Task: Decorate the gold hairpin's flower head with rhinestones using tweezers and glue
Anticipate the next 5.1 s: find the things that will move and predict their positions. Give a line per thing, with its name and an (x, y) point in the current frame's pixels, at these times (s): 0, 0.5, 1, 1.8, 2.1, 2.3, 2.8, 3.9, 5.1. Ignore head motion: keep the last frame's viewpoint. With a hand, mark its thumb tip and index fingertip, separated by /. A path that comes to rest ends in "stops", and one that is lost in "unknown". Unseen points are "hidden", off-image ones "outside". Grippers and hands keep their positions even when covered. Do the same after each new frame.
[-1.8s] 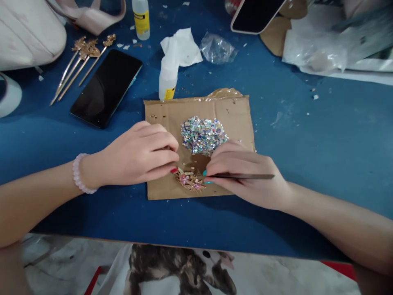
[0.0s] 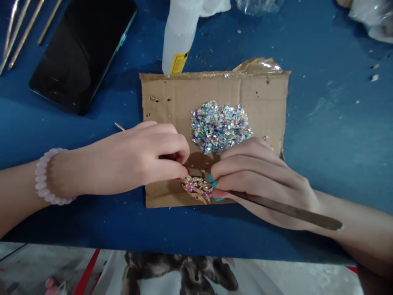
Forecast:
metal tweezers: (273, 206) (280, 209) (272, 221) (271, 236) (272, 237) (273, 237) (275, 224) (301, 240) (284, 211)
left hand: (184, 171)/(173, 171) (185, 170)/(175, 171) (186, 169)/(175, 172) (186, 167)/(178, 171) (185, 167)/(176, 171) (184, 166)/(177, 171) (186, 169)/(179, 169) (194, 176)/(190, 181) (181, 169)/(169, 162)
right hand: (215, 181)/(220, 193) (218, 184)/(217, 192) (225, 192)/(216, 197) (223, 198)/(217, 205) (226, 199)/(217, 204) (222, 197)/(217, 202) (228, 198)/(222, 203) (220, 201)/(226, 206) (226, 187)/(224, 192)

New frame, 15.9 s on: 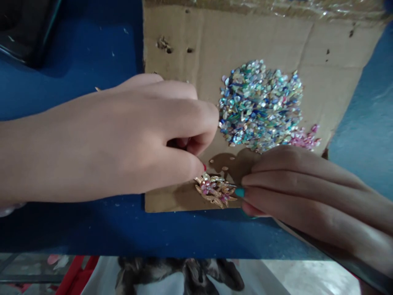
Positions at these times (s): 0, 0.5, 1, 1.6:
metal tweezers: hidden hidden (318, 254) (305, 283)
left hand: (186, 162)/(169, 156) (191, 162)/(181, 156) (193, 163)/(171, 156) (190, 163)/(168, 156)

